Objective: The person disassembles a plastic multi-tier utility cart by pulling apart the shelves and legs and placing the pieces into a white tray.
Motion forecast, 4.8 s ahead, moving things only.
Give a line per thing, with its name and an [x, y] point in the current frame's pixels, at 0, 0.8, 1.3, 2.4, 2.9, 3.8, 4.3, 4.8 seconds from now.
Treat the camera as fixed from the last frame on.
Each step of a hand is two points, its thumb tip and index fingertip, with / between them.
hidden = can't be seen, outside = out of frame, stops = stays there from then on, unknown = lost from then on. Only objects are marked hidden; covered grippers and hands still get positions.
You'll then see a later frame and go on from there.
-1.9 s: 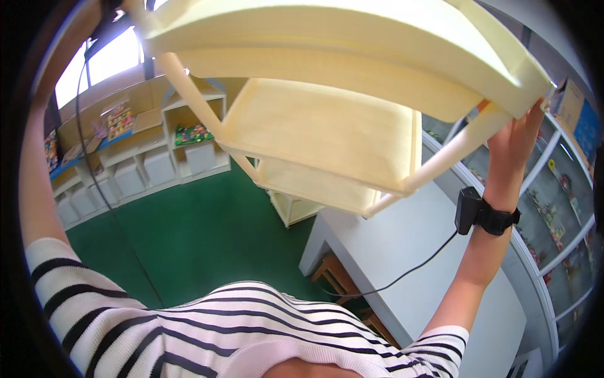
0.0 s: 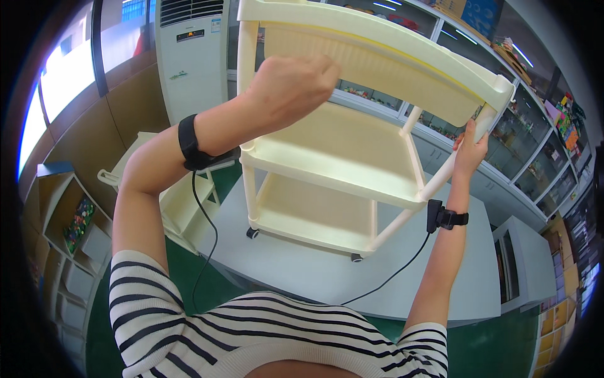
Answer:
cream plastic utility cart: [338, 156] [360, 146] [368, 150] [379, 156] [364, 138] [351, 125] [350, 120] [359, 139]
cream plastic drawer tray: [373, 71] [390, 104] [268, 208] [236, 197] [249, 186] stops
cream plastic cart handle: hidden [333, 0] hidden [360, 20] outside hidden hidden hidden
cream plastic cart shelf: [382, 36] [417, 54] [449, 68] [434, 63] [415, 47] [430, 46] [430, 39] [452, 63]
left hand: [320, 86]/[336, 67] [387, 72]/[396, 64] [255, 178]/[250, 167] [254, 210]/[259, 204] outside/[343, 1] outside outside outside
right hand: [471, 119]/[469, 127] [474, 150]/[463, 156] [479, 136]/[468, 151] [477, 163]/[480, 166] [485, 165]/[486, 171] [355, 28]/[373, 18] [342, 36]/[368, 14] [322, 35]/[354, 19]

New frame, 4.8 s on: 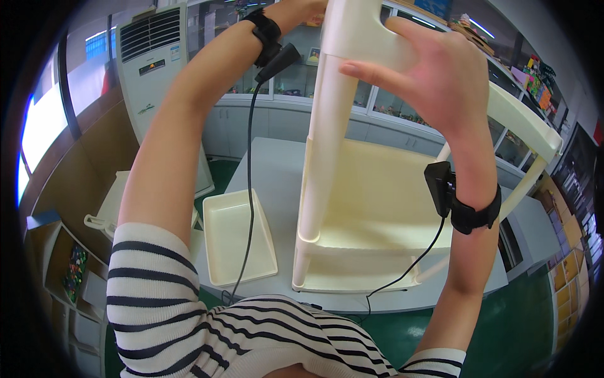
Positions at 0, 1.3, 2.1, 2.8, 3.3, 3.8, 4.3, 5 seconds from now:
cream plastic utility cart: [377, 198] [382, 202] [377, 197] [378, 198] [379, 203] [378, 204] [371, 186] [379, 160]
cream plastic cart shelf: [491, 99] [494, 98] [492, 96] [493, 95] [497, 103] [499, 103] [417, 50] [456, 59]
left hand: outside outside outside outside outside/[350, 4] outside outside [458, 29]/[428, 17]
right hand: [341, 72]/[385, 38] [347, 69]/[387, 42] [345, 66]/[400, 46] [350, 62]/[413, 60] [352, 66]/[406, 57] [351, 72]/[410, 64] [463, 114]/[465, 69] [496, 16]/outside

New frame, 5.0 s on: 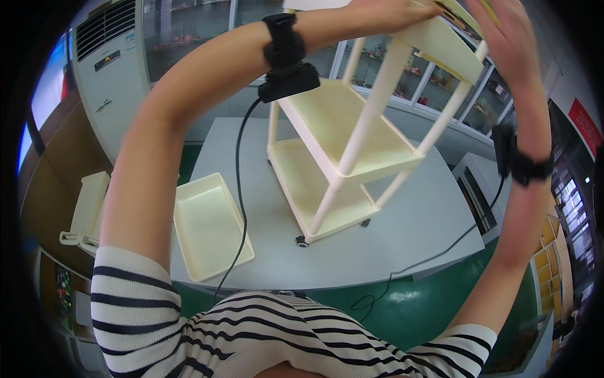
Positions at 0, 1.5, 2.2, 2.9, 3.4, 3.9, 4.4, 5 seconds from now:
cream plastic utility cart: [347, 132] [318, 143] [296, 148] [300, 131] [307, 130] [288, 141] [310, 145] [298, 140]
cream plastic cart handle: hidden hidden [229, 200] [204, 230] [210, 229] stops
cream plastic cart shelf: [429, 33] hidden [358, 31] [398, 21] [399, 21] [376, 12] [407, 36] [389, 20]
left hand: [434, 6]/outside [426, 88]/[435, 65] [221, 227]/[215, 182] [212, 231]/[189, 229] [190, 176]/[173, 168] [422, 59]/[422, 6] [465, 35]/[434, 15] [447, 0]/[418, 1]

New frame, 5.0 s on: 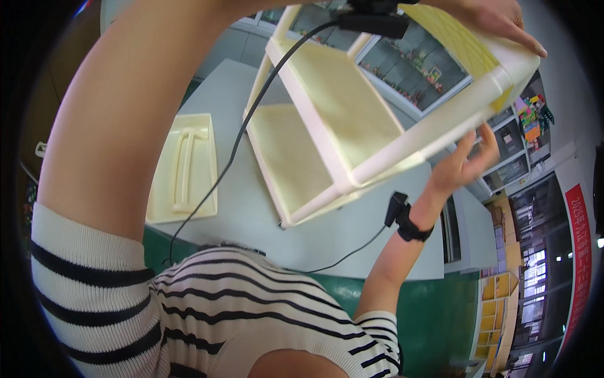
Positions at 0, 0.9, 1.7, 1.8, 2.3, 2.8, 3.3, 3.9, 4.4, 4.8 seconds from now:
cream plastic utility cart: [340, 109] [377, 127] [368, 138] [375, 139] [402, 146] [375, 130] [422, 133] [397, 128] [407, 152] [413, 140]
cream plastic cart shelf: [467, 38] [474, 48] [488, 69] [489, 72] [496, 84] [484, 64] [512, 80] [517, 90] [516, 105] [506, 84]
left hand: [542, 58]/[509, 39] [510, 21]/[505, 13] unknown
right hand: [475, 126]/[487, 125] [502, 99]/[476, 84] [460, 22]/[435, 28] [457, 27]/[435, 31] [522, 145]/[536, 163] [524, 157]/[511, 140] [538, 158]/[518, 140] [543, 161]/[520, 140] [547, 155]/[519, 141] [545, 154]/[521, 137]

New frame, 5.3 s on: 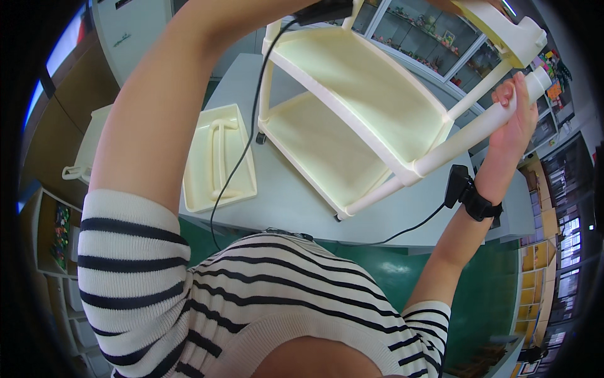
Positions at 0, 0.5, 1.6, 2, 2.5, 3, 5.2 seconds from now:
cream plastic utility cart: [363, 94] [373, 97] [388, 113] [390, 118] stops
cream plastic cart shelf: [495, 24] [509, 30] hidden hidden hidden hidden hidden
left hand: [467, 11]/outside outside unknown
right hand: [518, 73]/[515, 75] [515, 66]/[511, 73] [559, 122]/[540, 99] [564, 132]/[545, 97] [565, 132]/[545, 102] [568, 132]/[544, 98] [566, 123]/[545, 109]

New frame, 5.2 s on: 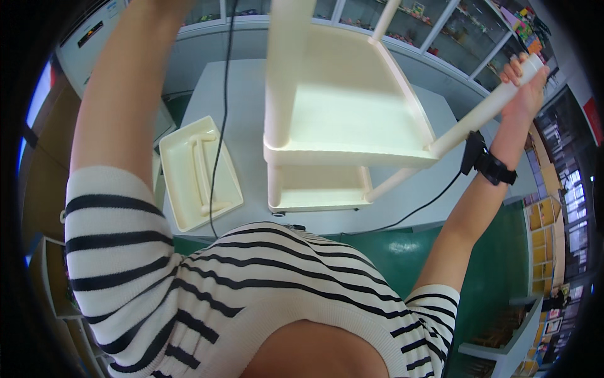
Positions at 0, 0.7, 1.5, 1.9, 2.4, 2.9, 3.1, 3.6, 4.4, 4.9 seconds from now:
cream plastic utility cart: [349, 99] [372, 95] [396, 105] [394, 108] [392, 108] [396, 107] [395, 104] [381, 94] [229, 57] [233, 74]
cream plastic cart shelf: hidden hidden [222, 48] [233, 74] [243, 101] [248, 93] [234, 83] [227, 78] [227, 78] hidden
right hand: [544, 66]/[517, 54] [544, 80]/[528, 75] [558, 101]/[544, 97] [561, 105]/[546, 98] [559, 104]/[547, 102] [563, 107]/[557, 109] [565, 102]/[559, 101] [537, 62]/[531, 71] [273, 10]/[278, 3] [279, 127]/[278, 87]

